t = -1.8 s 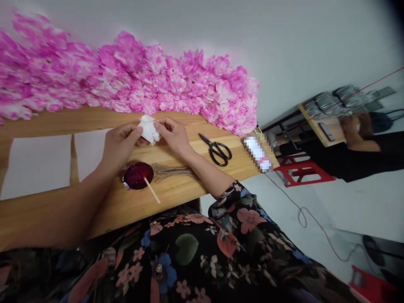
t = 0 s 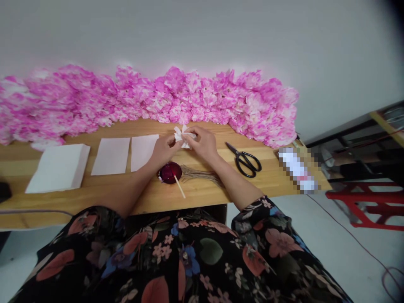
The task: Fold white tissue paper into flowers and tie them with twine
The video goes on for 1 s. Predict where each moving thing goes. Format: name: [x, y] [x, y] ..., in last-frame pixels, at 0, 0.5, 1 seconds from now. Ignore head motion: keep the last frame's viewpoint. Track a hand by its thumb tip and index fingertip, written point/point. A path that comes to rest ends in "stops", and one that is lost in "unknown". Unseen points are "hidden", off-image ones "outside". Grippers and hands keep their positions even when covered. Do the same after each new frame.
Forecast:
right hand: [183, 134]/[184, 135] [189, 127]/[189, 135] [187, 131]/[195, 143]

